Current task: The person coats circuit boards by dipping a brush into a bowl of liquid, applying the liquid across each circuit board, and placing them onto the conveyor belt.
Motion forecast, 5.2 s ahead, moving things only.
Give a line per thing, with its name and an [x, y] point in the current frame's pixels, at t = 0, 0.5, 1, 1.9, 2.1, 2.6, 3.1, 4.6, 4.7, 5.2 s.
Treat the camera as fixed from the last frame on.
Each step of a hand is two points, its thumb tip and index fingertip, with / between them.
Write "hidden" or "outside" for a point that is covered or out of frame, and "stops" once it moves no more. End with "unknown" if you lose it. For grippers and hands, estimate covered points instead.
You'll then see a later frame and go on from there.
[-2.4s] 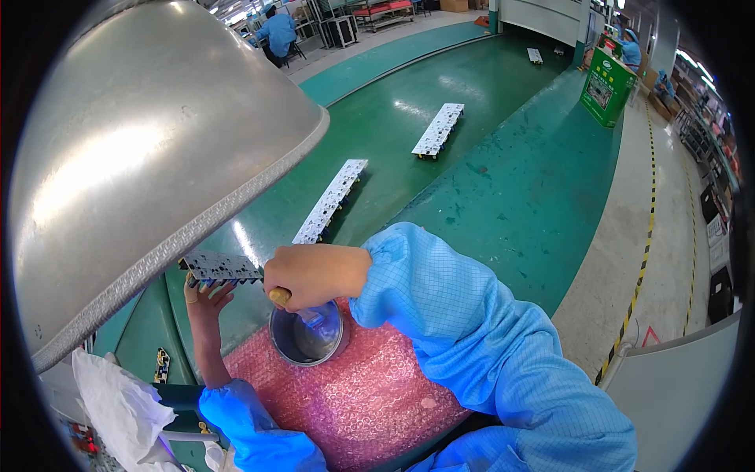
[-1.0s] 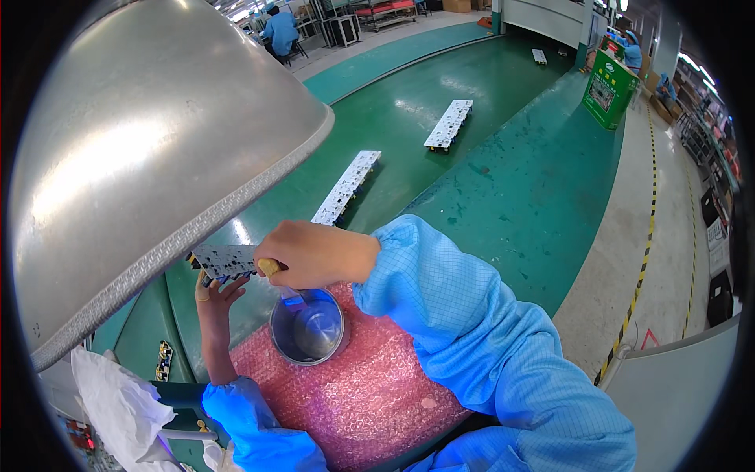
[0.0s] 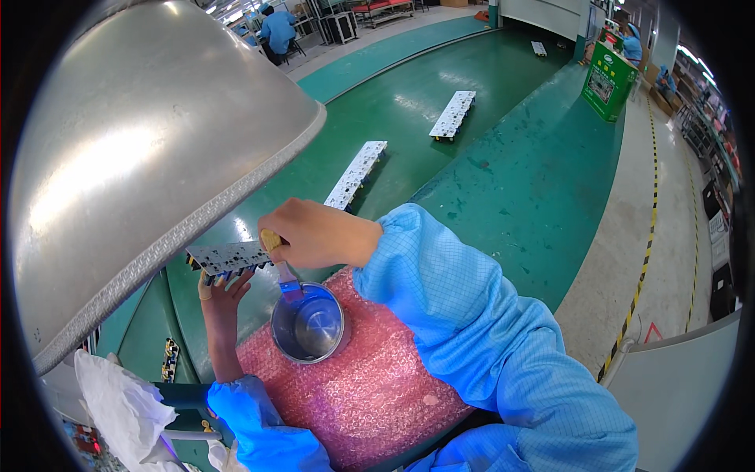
flat brush with yellow handle: [281, 264] [281, 256] [273, 266] [286, 254] [277, 227] [232, 240] [246, 237] [224, 248] [228, 245] hidden
long white circuit board: [232, 257] [230, 259] [227, 258] [233, 255] [221, 253] [235, 254] [238, 251] [252, 265] [252, 264] [231, 259]
left hand: [205, 271]/[221, 257] [200, 273]/[216, 259] [198, 269]/[220, 260] [205, 268]/[229, 256] [192, 271]/[218, 255] [202, 276]/[229, 240] [208, 278]/[234, 240] [216, 282]/[238, 249] [231, 284]/[246, 255] [182, 296]/[212, 249]
right hand: [280, 258]/[275, 243] [278, 242]/[277, 232] [277, 256]/[275, 247] [281, 240]/[282, 230] [279, 206]/[276, 201] [253, 197]/[247, 200] [259, 200]/[259, 202] [245, 206]/[241, 204] [247, 207]/[245, 206] [313, 142]/[315, 130]

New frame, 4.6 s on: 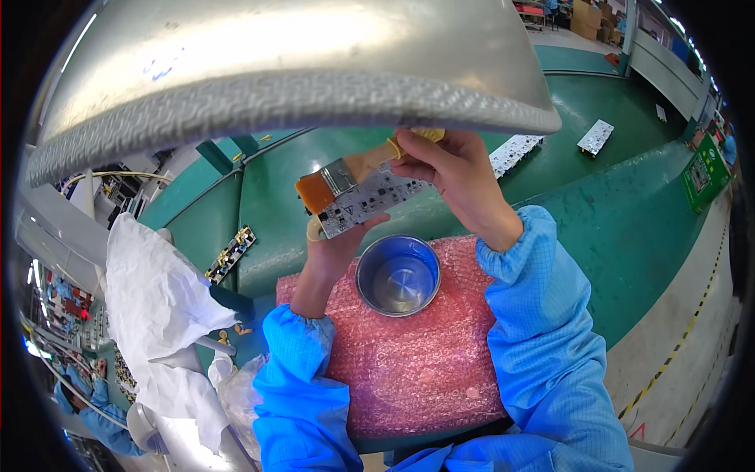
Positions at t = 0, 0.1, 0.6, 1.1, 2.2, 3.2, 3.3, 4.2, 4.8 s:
flat brush with yellow handle: [363, 165] [365, 165] hidden hidden [421, 159] [378, 169] [377, 185] [391, 154] [439, 138]
long white circuit board: [368, 196] [362, 195] [363, 185] [342, 174] [341, 174] [371, 183] [356, 179] [194, 258] [188, 281]
left hand: [324, 198]/[356, 175] [340, 205]/[362, 184] [278, 197]/[325, 165] [260, 194]/[309, 160] [271, 194]/[316, 162] [310, 191]/[342, 168] [302, 191]/[335, 168] [334, 184]/[357, 168] [326, 187]/[352, 172]
right hand: [411, 134]/[397, 131] [408, 136]/[397, 136] [482, 108]/[484, 99] [460, 131]/[455, 117] [428, 170]/[421, 153] [396, 179]/[388, 163] [400, 192]/[389, 178] [428, 130]/[417, 124] [460, 122]/[457, 119]

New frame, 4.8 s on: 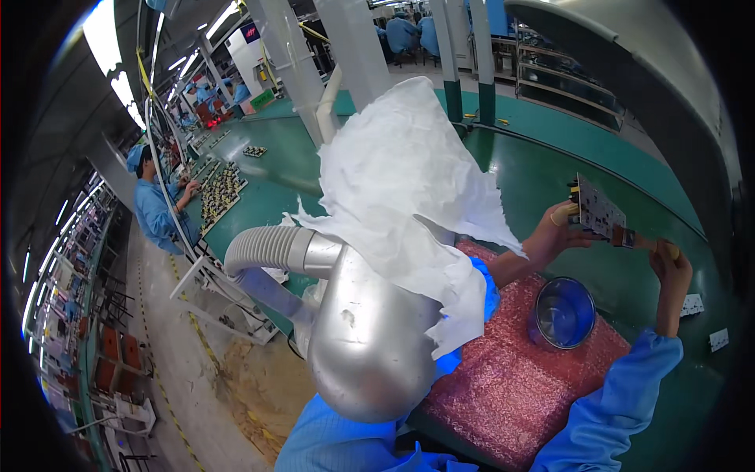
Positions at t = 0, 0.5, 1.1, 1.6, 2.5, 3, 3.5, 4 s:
flat brush with yellow handle: [644, 243] [664, 242] [662, 244] [658, 245] [653, 246] [650, 247] stops
long white circuit board: [599, 211] [577, 209] [611, 265] stops
long white circuit board: hidden hidden hidden [515, 207] [521, 230] [523, 235] [519, 237] [501, 227]
left hand: [574, 211]/[590, 216] [557, 230]/[543, 213] [533, 224]/[516, 206] [529, 222]/[509, 204] [524, 225]/[503, 204] [523, 226]/[501, 205] [517, 228]/[493, 206] [533, 235]/[505, 214]
right hand: [664, 244]/[661, 240] [684, 246]/[683, 241] [681, 243]/[679, 239] [675, 242]/[674, 239] unknown

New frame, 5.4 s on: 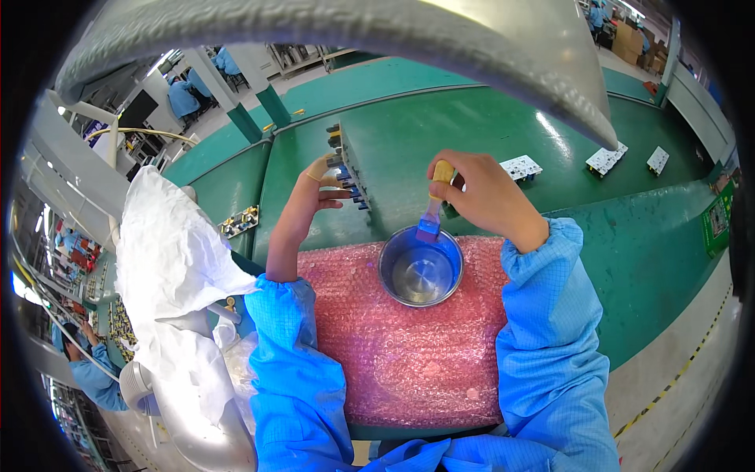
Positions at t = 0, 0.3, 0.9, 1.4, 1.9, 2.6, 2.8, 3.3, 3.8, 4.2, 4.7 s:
flat brush with yellow handle: [435, 203] [443, 190] [437, 203] [458, 146] [413, 148] [417, 154] [445, 145] [448, 142] [487, 125] [493, 135] [424, 134]
long white circuit board: [350, 169] [360, 169] [366, 171] [360, 154] [396, 164] [395, 167] [391, 161] [385, 160] [379, 155] [370, 154] [410, 175]
left hand: [323, 158]/[338, 158] [335, 160]/[349, 157] [343, 162]/[358, 162] [330, 155]/[351, 150] [352, 164]/[396, 150] [357, 170]/[398, 152] [347, 168]/[387, 147] [329, 168]/[376, 144] [308, 172]/[360, 139] [301, 170]/[353, 137] [359, 179]/[397, 160]
right hand: [436, 188]/[441, 177] [449, 175]/[452, 168] [436, 189]/[432, 178] [481, 128]/[476, 122] [464, 127]/[447, 121] [455, 130]/[444, 127] [477, 125]/[472, 122] [485, 119]/[479, 115] [522, 109]/[523, 106] [520, 117]/[517, 116] [478, 117]/[463, 108]

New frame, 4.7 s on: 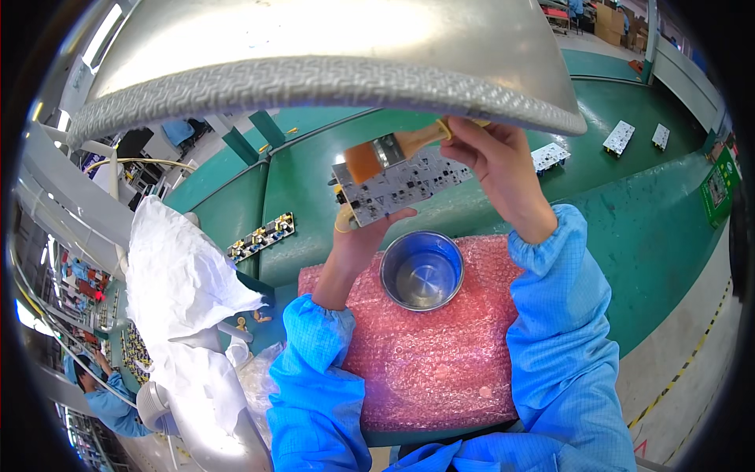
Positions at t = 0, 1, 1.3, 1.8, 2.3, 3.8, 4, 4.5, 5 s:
flat brush with yellow handle: [410, 143] [465, 123] [468, 147] [452, 136] [434, 147] [419, 153] [402, 165] [438, 161] [424, 165]
long white circuit board: [403, 184] [382, 171] [365, 163] [388, 165] [386, 169] [393, 173] [382, 178] [451, 159] [426, 199]
left hand: [354, 192]/[390, 170] [320, 184]/[366, 155] [307, 181]/[353, 152] [321, 182]/[364, 155] [326, 182]/[369, 157] [348, 180]/[380, 163] [351, 182]/[383, 164] [317, 184]/[357, 171] [366, 214]/[372, 205]
right hand: [461, 120]/[447, 113] [500, 122]/[496, 109] [493, 148]/[486, 137] [467, 144]/[463, 131] [449, 154]/[444, 140] [444, 165]/[436, 146] [428, 175]/[416, 160] [446, 173]/[437, 156] [433, 180]/[427, 163]

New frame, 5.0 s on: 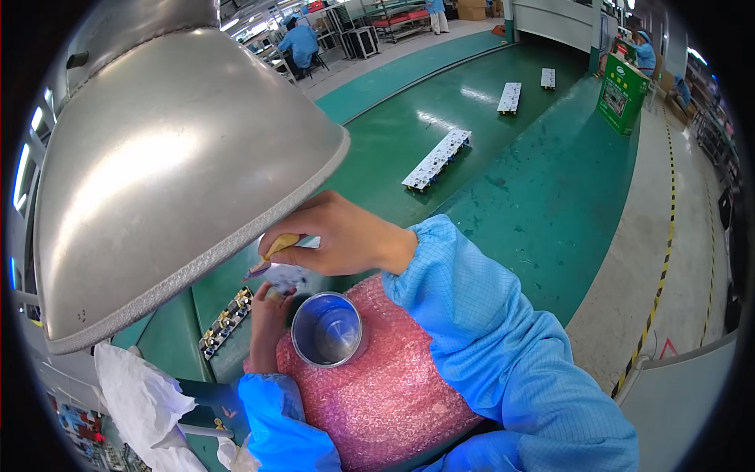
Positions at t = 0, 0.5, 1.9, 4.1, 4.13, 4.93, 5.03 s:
flat brush with yellow handle: [271, 253] [278, 255] [284, 268] [296, 266] [297, 266] [316, 295] [317, 295]
long white circuit board: [287, 278] [380, 209] stops
long white circuit board: [225, 322] [233, 319] [262, 326] [244, 283] [244, 283] [249, 278] [250, 278]
left hand: [277, 291]/[280, 280] [243, 313]/[230, 316] [252, 320]/[236, 326] [211, 286]/[217, 275] [213, 286]/[217, 275] [213, 284]/[228, 274] [215, 283]/[230, 273]
right hand: [284, 262]/[273, 250] [289, 262]/[279, 253] [291, 276]/[284, 267] [302, 262]/[295, 254] [302, 265]/[296, 257] [313, 289]/[311, 282] [314, 292]/[313, 283]

